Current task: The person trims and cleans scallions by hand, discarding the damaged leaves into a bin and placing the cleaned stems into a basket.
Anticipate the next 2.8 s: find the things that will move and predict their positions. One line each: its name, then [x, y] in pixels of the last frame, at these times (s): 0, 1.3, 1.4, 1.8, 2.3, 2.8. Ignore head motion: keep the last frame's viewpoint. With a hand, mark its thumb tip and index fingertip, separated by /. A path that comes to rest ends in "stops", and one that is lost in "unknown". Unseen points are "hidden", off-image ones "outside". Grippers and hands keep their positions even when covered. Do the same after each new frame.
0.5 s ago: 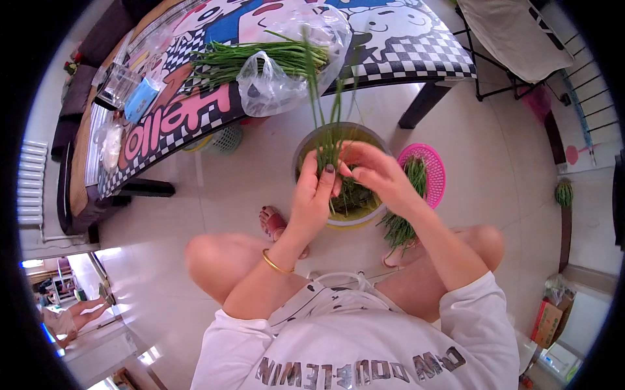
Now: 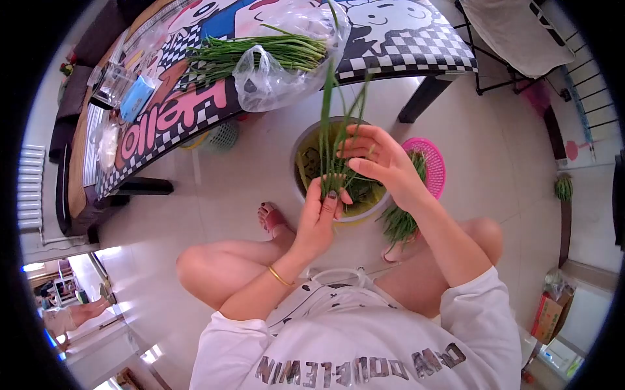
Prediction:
small bunch of green scallions: [333, 156] [279, 129] [278, 129] [313, 145] [341, 168] [356, 185]
left hand: [334, 193]/[340, 179] [295, 165]/[296, 148] [295, 165]/[296, 148] [318, 183]/[324, 171] [331, 215]/[337, 202] [339, 237]/[346, 224]
right hand: [354, 157]/[350, 132] [366, 141]/[362, 141] [373, 133]/[369, 132] [357, 144]/[356, 128] [372, 120]/[353, 113] [372, 121]/[352, 118]

